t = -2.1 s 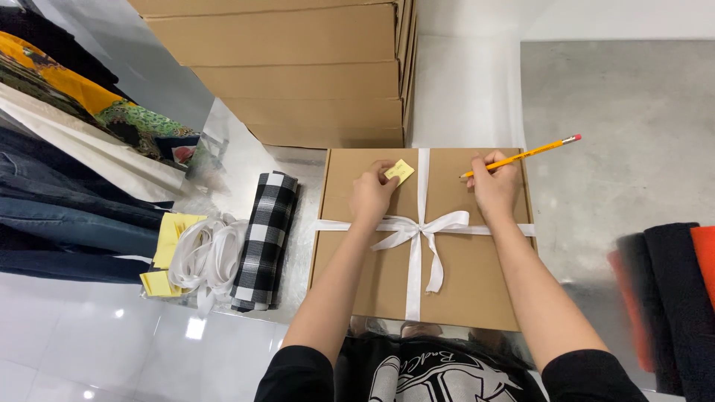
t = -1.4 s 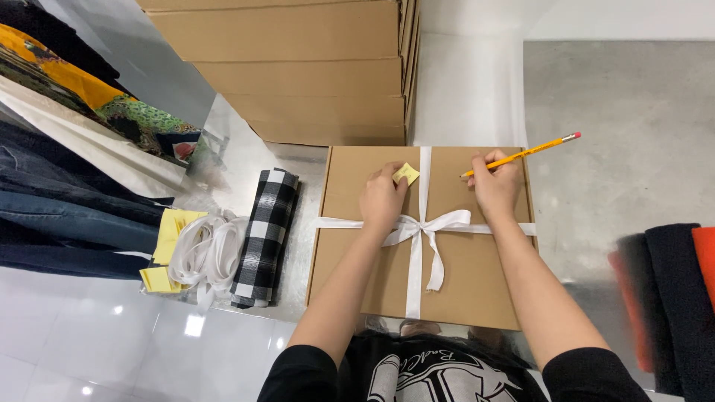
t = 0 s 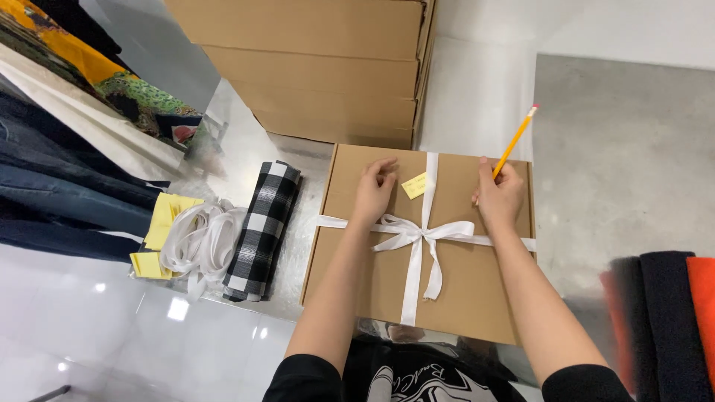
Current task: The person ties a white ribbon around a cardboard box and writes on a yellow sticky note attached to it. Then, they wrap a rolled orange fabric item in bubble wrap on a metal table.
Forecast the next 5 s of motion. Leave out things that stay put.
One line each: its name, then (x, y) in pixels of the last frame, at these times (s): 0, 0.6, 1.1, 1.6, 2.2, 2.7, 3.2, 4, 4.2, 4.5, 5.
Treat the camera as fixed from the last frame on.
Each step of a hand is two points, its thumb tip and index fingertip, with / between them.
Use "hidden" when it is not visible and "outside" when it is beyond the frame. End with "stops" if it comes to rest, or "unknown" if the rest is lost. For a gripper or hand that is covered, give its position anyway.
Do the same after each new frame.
yellow sticky note: (417, 185) (417, 185) (417, 185) (417, 185) (417, 185) (417, 185) (413, 184) (400, 283) (403, 291) (457, 231) outside
yellow pencil: (513, 145) (432, 152) (279, 137) (291, 141) stops
cardboard box with white ribbon: (422, 240) (422, 240) (422, 240) (422, 240) (422, 240) (422, 240) (428, 235) (414, 351) (414, 363) (465, 319) outside
left hand: (392, 176)/(394, 159) (396, 171)/(379, 153) (274, 131)/(285, 143) (282, 135)/(291, 143) (280, 141)/(285, 144) (307, 216)/(314, 208) (327, 266)/(320, 262) (289, 397)/(296, 377) outside/(292, 393) (311, 369)/(321, 345) (605, 172)/(556, 153)
right hand: (483, 160)/(479, 176) (445, 171)/(447, 175) (301, 165)/(305, 138) (316, 172)/(326, 155) (324, 174)/(332, 154) (484, 265)/(508, 243) (514, 303)/(533, 300) outside outside outside outside

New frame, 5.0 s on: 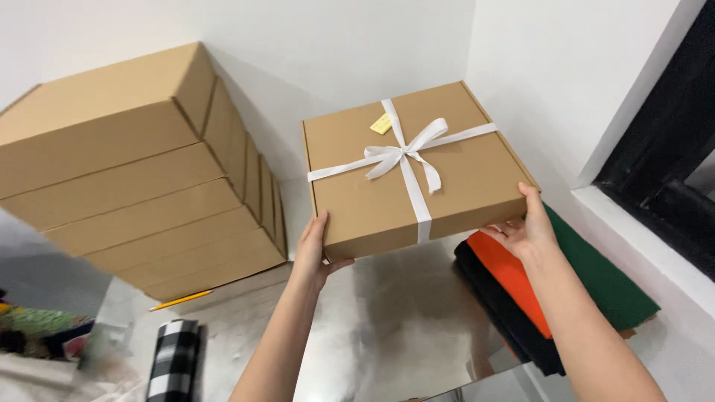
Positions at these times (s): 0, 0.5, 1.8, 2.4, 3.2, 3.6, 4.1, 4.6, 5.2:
yellow sticky note: (382, 124) (403, 132) (415, 147) stops
cardboard box with white ribbon: (411, 165) (420, 161) (445, 176) stops
clear plastic bag: hidden hidden (326, 199) (320, 208) (351, 261) (356, 332) (320, 393) (319, 397) (336, 321)
left hand: (325, 209)/(321, 212) (380, 174)/(369, 185) (370, 212)/(369, 214) (345, 301)/(342, 296) (318, 324)/(326, 315) (330, 365)/(317, 352) outside outside (306, 395)/(295, 370)
right hand: (521, 179)/(517, 201) (497, 151)/(493, 178) (449, 179)/(470, 176) (352, 242)/(358, 229) (417, 293)/(412, 293) (438, 358)/(431, 366) outside outside (389, 238)/(381, 234)

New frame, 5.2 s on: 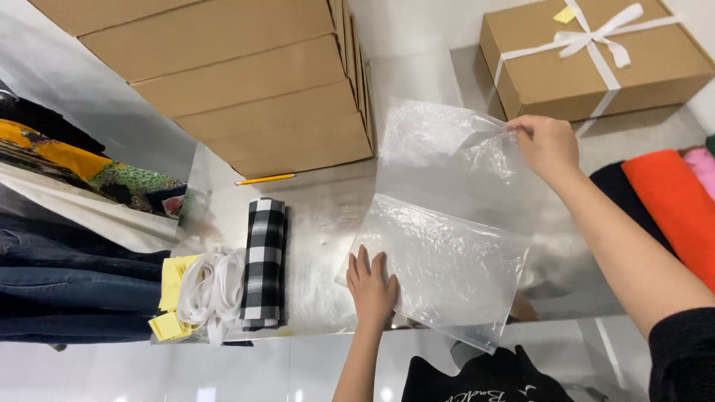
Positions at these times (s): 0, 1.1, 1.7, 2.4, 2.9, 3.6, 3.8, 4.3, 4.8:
clear plastic bag: (445, 218) (457, 211) (451, 237) (467, 246) (470, 248) (469, 249) (474, 250) (482, 242) (485, 238)
left hand: (393, 280)/(382, 256) (393, 290)/(390, 279) (388, 316)/(390, 297) (396, 319)/(387, 292) (397, 319)/(388, 293) (396, 321)/(386, 295) (413, 318)/(391, 293) (467, 285)/(468, 261) (483, 262)/(495, 221)
right hand: (520, 134)/(510, 127) (565, 311)/(563, 305) (541, 335)/(534, 330) (518, 321)/(509, 322) (425, 334)/(418, 339) (543, 302)/(540, 290) (546, 298)/(535, 290) (533, 297)/(536, 258) (455, 197)/(458, 182)

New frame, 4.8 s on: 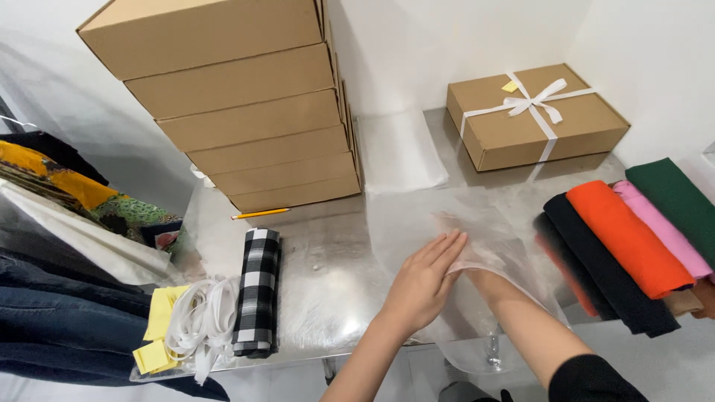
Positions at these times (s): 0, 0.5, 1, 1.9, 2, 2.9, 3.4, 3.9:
clear plastic bag: (460, 257) (465, 214) (448, 189) (454, 155) (447, 168) (437, 181) (445, 179) (445, 179)
rolled orange fabric: (628, 238) (628, 238) (628, 238) (628, 238) (628, 238) (622, 236) (568, 228) (479, 266)
left hand: (459, 268)/(466, 233) (466, 226)/(474, 190) (439, 208)/(444, 175) (447, 217)/(454, 185) (442, 239)/(446, 212) (427, 267)/(429, 247) (502, 248)/(499, 234) (480, 238)/(461, 241)
right hand: (433, 231)/(435, 218) (413, 186)/(421, 145) (413, 187)/(414, 161) (429, 206)/(438, 176) (454, 254)/(451, 224) (599, 258)/(634, 216) (559, 233)/(588, 201) (472, 271)/(479, 240)

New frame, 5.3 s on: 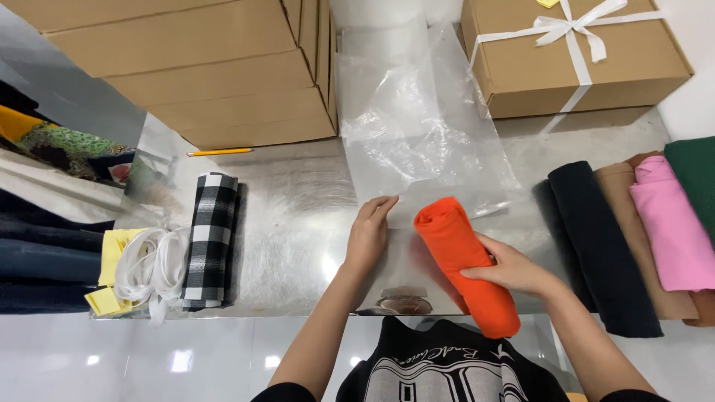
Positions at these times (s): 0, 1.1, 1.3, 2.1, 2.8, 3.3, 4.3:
clear plastic bag: (425, 134) (384, 276) (363, 312) (380, 277) (371, 277) (375, 262) (381, 280)
rolled orange fabric: (466, 266) (418, 252) (394, 272) (389, 270) (364, 218) (361, 166) (361, 174)
left hand: (381, 218)/(397, 199) (344, 346)/(364, 330) (327, 380)/(354, 376) (330, 317)/(317, 296) (334, 319)/(309, 298) (340, 323)/(325, 310) (317, 313)/(332, 312)
right hand: (456, 274)/(457, 232) (426, 241)/(420, 244) (405, 261)/(406, 254) (385, 307)/(385, 283) (366, 255)/(359, 235) (355, 204)/(353, 182) (450, 349)/(449, 317)

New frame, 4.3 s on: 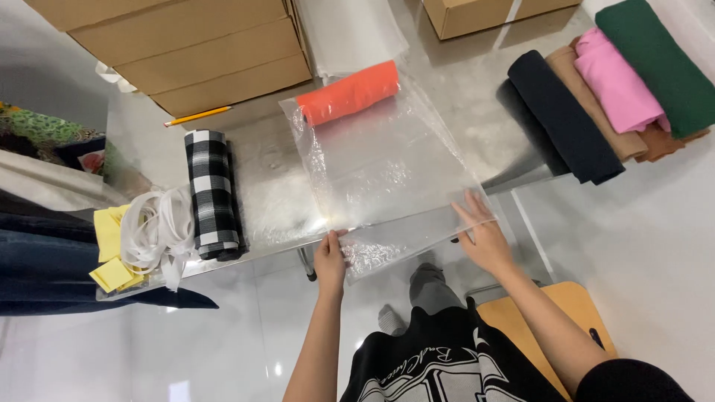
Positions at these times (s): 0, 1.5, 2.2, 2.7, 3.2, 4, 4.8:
clear plastic bag: (389, 173) (376, 150) (384, 147) (381, 137) (379, 147) (381, 145) (381, 151)
left hand: (333, 234)/(345, 234) (339, 134)/(336, 121) (351, 139)/(342, 120) (358, 123)/(322, 91) (323, 145)/(300, 129) (321, 211)/(303, 193) (327, 225)/(309, 205)
right hand: (459, 231)/(452, 203) (377, 102)/(369, 100) (399, 102)/(393, 100) (378, 98)/(390, 61) (413, 118)/(416, 93) (454, 213)/(455, 220) (420, 222)/(416, 231)

